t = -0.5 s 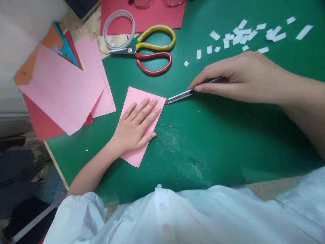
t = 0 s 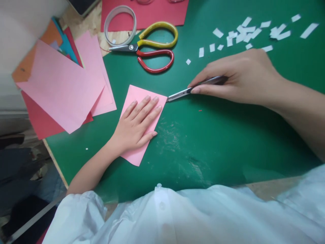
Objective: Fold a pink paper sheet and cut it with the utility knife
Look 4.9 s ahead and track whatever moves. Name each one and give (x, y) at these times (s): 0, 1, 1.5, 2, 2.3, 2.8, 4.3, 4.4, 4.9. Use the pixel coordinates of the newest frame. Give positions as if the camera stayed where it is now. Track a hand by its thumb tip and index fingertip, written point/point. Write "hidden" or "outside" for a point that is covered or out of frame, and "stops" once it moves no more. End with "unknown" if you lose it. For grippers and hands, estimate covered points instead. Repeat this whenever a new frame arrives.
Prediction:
silver and black utility knife: (196, 88) (195, 91) (193, 92) (193, 92) (191, 94) (189, 96) (187, 99) (186, 100) (187, 102)
right hand: (193, 89)/(190, 85) (198, 94)/(188, 90) (196, 92)/(186, 90) (195, 94)/(189, 88) (194, 97)/(188, 89) (193, 97)/(188, 91) (190, 101)/(184, 95) (190, 102)/(184, 95) (189, 104)/(185, 98)

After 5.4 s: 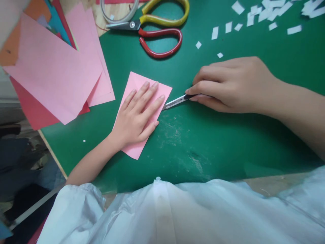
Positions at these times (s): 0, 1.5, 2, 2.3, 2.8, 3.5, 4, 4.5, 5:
silver and black utility knife: (190, 96) (188, 98) (187, 100) (189, 99) (188, 101) (187, 101) (187, 102) (187, 102) (185, 104)
left hand: (159, 122)/(165, 97) (150, 141)/(157, 118) stops
right hand: (192, 97)/(188, 90) (188, 101)/(186, 94) (188, 103)/(185, 96) (191, 102)/(189, 95) (189, 103)/(188, 96) (187, 105)/(187, 96) (188, 106)/(187, 100) (189, 106)/(186, 99) (186, 107)/(186, 102)

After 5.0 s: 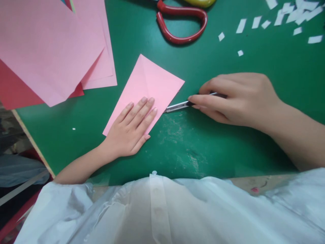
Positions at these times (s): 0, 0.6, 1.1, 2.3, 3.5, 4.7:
silver and black utility knife: (192, 102) (193, 104) (187, 107) (188, 110) (182, 118) (183, 111)
folded pink paper sheet: (143, 103) (142, 103) hidden (142, 102) (141, 102) (141, 95)
right hand: (194, 105)/(192, 100) (196, 107)/(194, 104) (190, 110)/(187, 104) (189, 111)/(187, 109) (185, 115)/(184, 117) (185, 111)/(182, 108)

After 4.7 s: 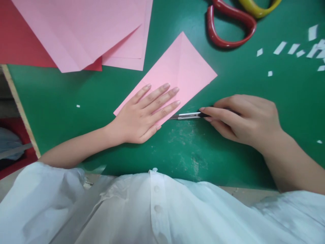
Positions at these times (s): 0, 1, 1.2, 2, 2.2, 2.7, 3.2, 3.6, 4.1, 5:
silver and black utility knife: (202, 115) (202, 114) (200, 115) (200, 116) (200, 117) (199, 117) (207, 112) (200, 116) (192, 120) (192, 121)
right hand: (204, 115)/(203, 111) (203, 114)/(203, 111) (202, 115)/(200, 112) (202, 116)/(202, 114) (202, 116)/(201, 115) (203, 117)/(202, 115) (209, 113)/(207, 108) (201, 116)/(201, 112) (194, 120)/(193, 118) (196, 120)/(192, 120)

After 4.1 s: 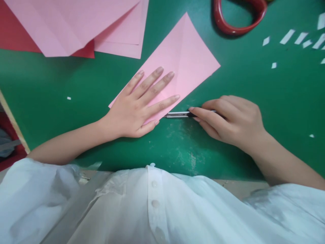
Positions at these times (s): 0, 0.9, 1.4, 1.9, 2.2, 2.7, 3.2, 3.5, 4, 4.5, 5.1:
silver and black utility knife: (191, 114) (192, 115) (191, 115) (190, 116) (187, 117) (186, 118) (184, 119) (183, 120) (180, 122) (179, 123) (176, 124)
left hand: (159, 120)/(181, 96) (160, 120)/(181, 96) (153, 126)/(176, 104) (152, 131)/(170, 107) (152, 131)/(170, 106) (152, 129)/(170, 106) (148, 131)/(170, 105) (150, 131)/(170, 105) (149, 130)/(170, 106) (150, 132)/(170, 106) (148, 128)/(169, 105)
right hand: (193, 114)/(192, 112) (195, 114)/(192, 114) (195, 114)/(191, 114) (193, 114)/(191, 113) (190, 114)/(188, 113) (192, 114)/(186, 115) (189, 116)/(184, 116) (187, 117)/(184, 117) (183, 119)/(180, 120) (182, 121)/(179, 121) (180, 121)/(176, 121)

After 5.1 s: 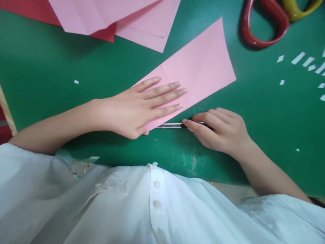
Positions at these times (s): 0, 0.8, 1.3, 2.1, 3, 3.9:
silver and black utility knife: (184, 125) (183, 125) (184, 128) (196, 125) (205, 121) (191, 125)
left hand: (159, 125)/(182, 105) (149, 117)/(187, 106) (152, 120)/(188, 106) (151, 124)/(189, 105) (152, 124)/(189, 107) (152, 120)/(186, 104)
right hand: (189, 123)/(184, 122) (187, 124)/(182, 123) (189, 125)/(184, 126) (199, 123)/(199, 122) (210, 120)/(206, 117) (194, 124)/(192, 123)

